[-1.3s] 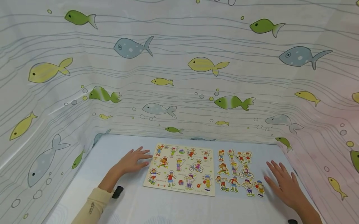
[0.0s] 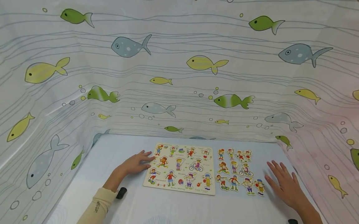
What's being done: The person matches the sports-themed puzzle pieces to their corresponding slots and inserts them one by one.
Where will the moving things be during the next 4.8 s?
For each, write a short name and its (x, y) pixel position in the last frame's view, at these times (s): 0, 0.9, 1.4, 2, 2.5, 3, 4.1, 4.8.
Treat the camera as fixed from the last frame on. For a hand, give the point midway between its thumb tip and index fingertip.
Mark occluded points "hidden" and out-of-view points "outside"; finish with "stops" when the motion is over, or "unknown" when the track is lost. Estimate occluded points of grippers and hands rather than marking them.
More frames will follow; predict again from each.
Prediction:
right hand: (264, 170) (264, 171) (263, 169) (255, 164) (251, 160) (246, 157) (232, 153) (224, 153)

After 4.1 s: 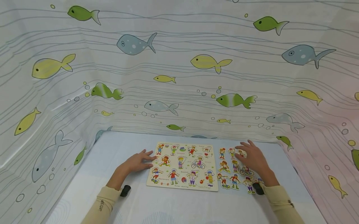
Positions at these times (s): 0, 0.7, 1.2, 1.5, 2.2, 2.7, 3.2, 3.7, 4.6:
basketball player puzzle piece: (222, 153) (222, 153) (222, 153) (222, 153) (222, 153) (222, 153) (222, 154) (221, 152) (214, 149)
right hand: (233, 152) (226, 152) (223, 153) (221, 153) (219, 154) (219, 154) (219, 154) (219, 153) (211, 149)

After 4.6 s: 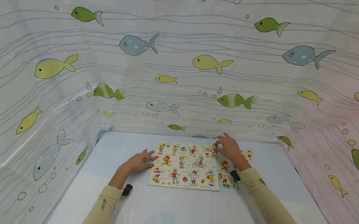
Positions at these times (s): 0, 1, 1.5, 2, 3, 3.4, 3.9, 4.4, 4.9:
basketball player puzzle piece: (215, 149) (202, 147) (196, 147) (190, 147) (176, 149) (170, 149) (167, 150) (163, 149) (162, 149)
right hand: (212, 149) (199, 148) (193, 148) (186, 147) (173, 150) (166, 150) (163, 150) (160, 150) (158, 150)

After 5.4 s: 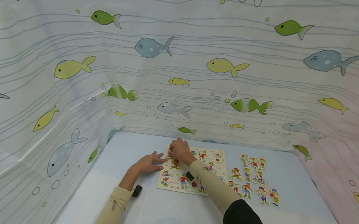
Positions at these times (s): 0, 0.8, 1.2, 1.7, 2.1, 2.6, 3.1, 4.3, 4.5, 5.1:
right hand: (166, 153) (166, 152) (167, 152) (171, 149) (172, 151) (179, 154) (186, 156) (208, 157) (212, 156) (222, 156)

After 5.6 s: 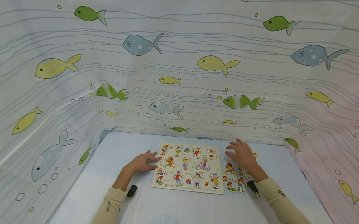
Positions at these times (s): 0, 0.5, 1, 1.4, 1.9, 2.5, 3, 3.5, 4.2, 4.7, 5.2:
green-shirted child puzzle piece: (237, 155) (237, 155) (237, 155) (238, 155) (237, 155) (236, 154) (234, 154) (229, 152) (220, 151) (215, 149) (209, 150)
right hand: (224, 152) (229, 153) (233, 155) (235, 156) (236, 156) (235, 156) (232, 154) (227, 153) (217, 151) (211, 151) (206, 150)

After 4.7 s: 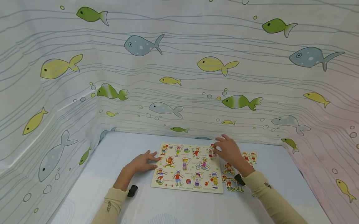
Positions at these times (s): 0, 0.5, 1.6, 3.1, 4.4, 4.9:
green-shirted child puzzle piece: (214, 149) (209, 150) (196, 150) (180, 150) stops
right hand: (211, 151) (205, 150) (193, 150) (176, 150) (174, 152) (174, 153)

